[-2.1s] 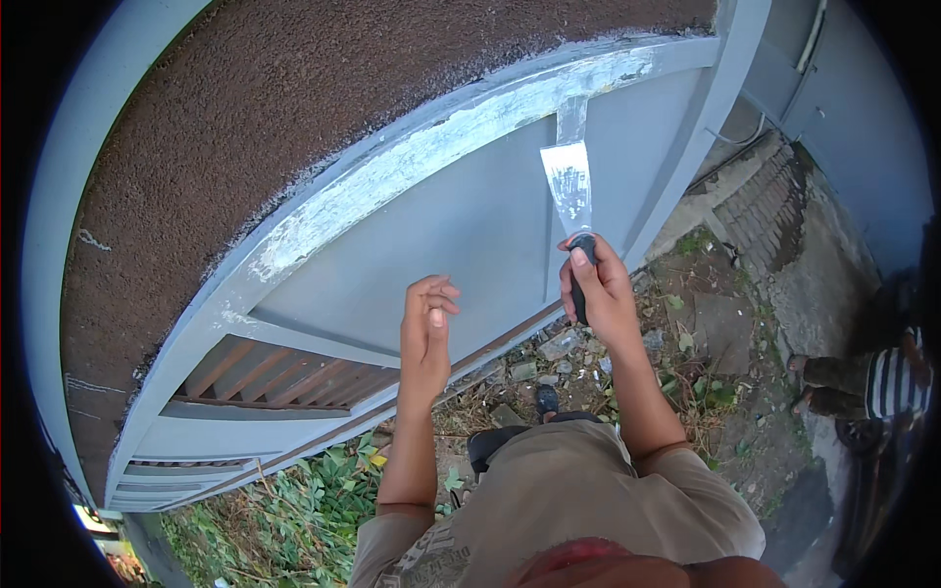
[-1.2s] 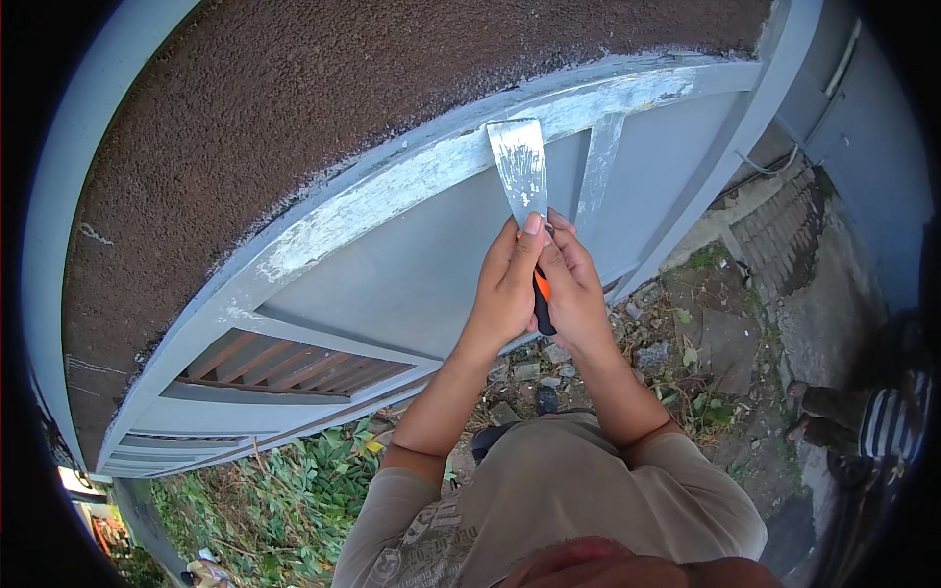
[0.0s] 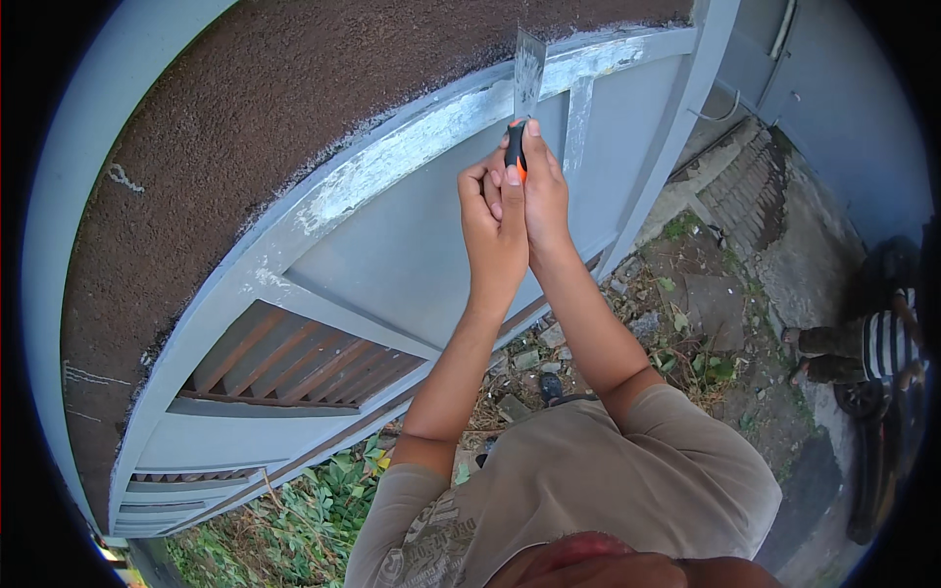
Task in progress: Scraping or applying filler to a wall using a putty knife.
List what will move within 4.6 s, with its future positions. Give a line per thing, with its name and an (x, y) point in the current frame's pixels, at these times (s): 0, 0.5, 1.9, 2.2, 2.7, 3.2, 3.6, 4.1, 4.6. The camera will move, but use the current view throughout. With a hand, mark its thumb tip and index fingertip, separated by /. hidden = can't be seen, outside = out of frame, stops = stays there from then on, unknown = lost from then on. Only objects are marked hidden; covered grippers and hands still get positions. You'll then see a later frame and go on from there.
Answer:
putty knife with black and orange handle: (520, 118) (608, 162) (556, 130) (571, 144) (637, 164) (759, 236) (704, 240) (717, 116) (626, 130)
left hand: (508, 176)/(504, 172) (455, 289)/(446, 270) (217, 328)/(250, 328) (223, 321)/(257, 323) (225, 313)/(255, 311) (282, 327)/(311, 328) (320, 312)/(346, 323) (298, 318)/(323, 325) (285, 322)/(315, 336)
right hand: (540, 136)/(507, 158) (617, 165)/(605, 171) (539, 144)/(565, 105) (552, 152)/(581, 120) (637, 163)/(657, 142) (736, 250)/(747, 231) (703, 217)/(712, 210) (764, 96)/(753, 87) (595, 205)/(613, 172)

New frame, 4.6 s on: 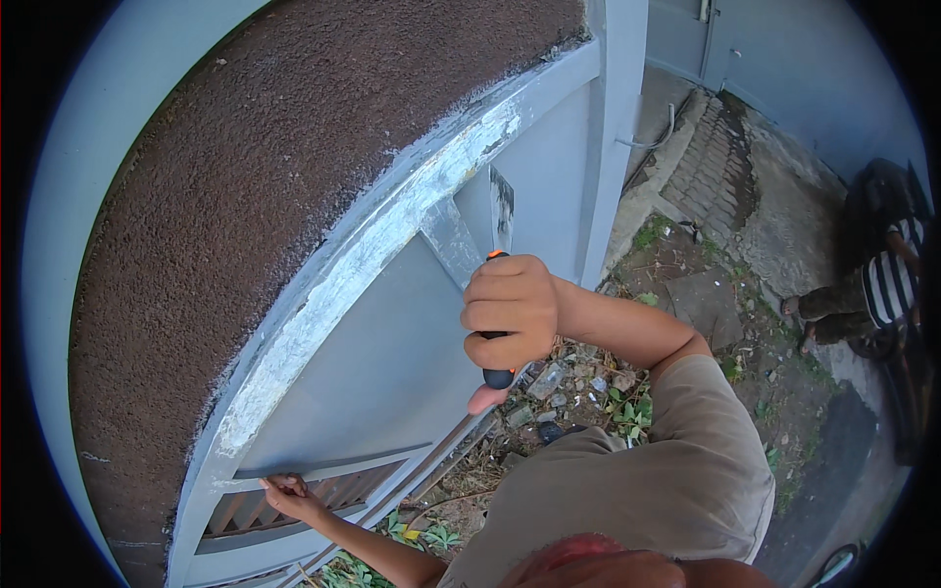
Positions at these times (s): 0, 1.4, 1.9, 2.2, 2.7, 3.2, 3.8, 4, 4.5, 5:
putty knife with black and orange handle: (498, 265) (474, 232) (470, 240) (486, 243) (515, 210) (553, 161) (525, 212) (521, 170) (534, 177) (619, 161)
right hand: (468, 390)/(488, 337) (441, 376)/(455, 303) (416, 367)/(458, 302) (451, 394)/(472, 318) (484, 302)/(494, 255) (539, 233)/(532, 196) (537, 381)/(526, 301) (530, 314)/(519, 238) (608, 320)/(571, 227) (680, 96)/(662, 117)

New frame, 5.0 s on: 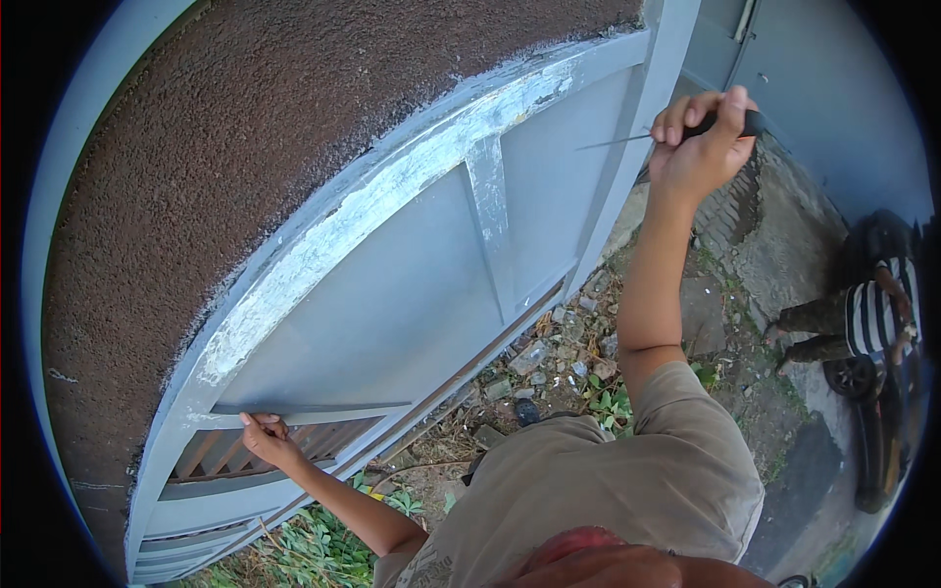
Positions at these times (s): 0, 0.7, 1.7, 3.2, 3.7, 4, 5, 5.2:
putty knife with black and orange handle: (669, 132) (687, 76) (673, 49) (653, 50) (679, 61) (644, 27) (641, 31) (717, 71)
right hand: (734, 89)/(713, 103) (781, 79)/(758, 77) (748, 35)/(724, 37) (719, 15)/(700, 29) (720, 20)/(711, 40) outside (743, 20)/(719, 27) (794, 57)/(766, 64)

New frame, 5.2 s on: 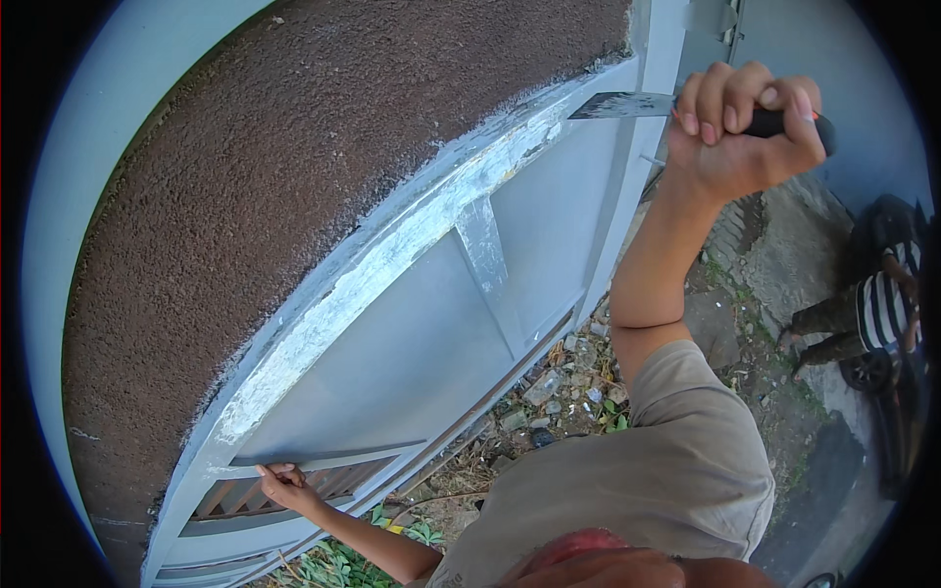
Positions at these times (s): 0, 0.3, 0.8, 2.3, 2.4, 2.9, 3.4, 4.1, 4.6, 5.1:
putty knife with black and orange handle: (691, 112) (624, 100) (626, 111) (593, 327) (597, 325) (535, 206) (507, 199) (504, 202) (549, 194) (528, 202)
left hand: (256, 470)/(287, 472) (254, 472)/(286, 474) (255, 471)/(286, 473) (262, 468)/(294, 473) (266, 471)/(297, 477) (289, 518)/(317, 526) (282, 507)/(311, 515) (295, 487)/(321, 493) (297, 485)/(325, 492) (285, 462)/(314, 469)
right hand: (773, 81)/(744, 94) (700, 59)/(675, 69) (643, 55)/(644, 87) (584, 355)/(594, 335) (586, 349)/(604, 320) (515, 232)/(544, 168) (490, 187)/(518, 157) (492, 191)/(515, 160) (551, 181)/(561, 157) (526, 185)/(540, 161)

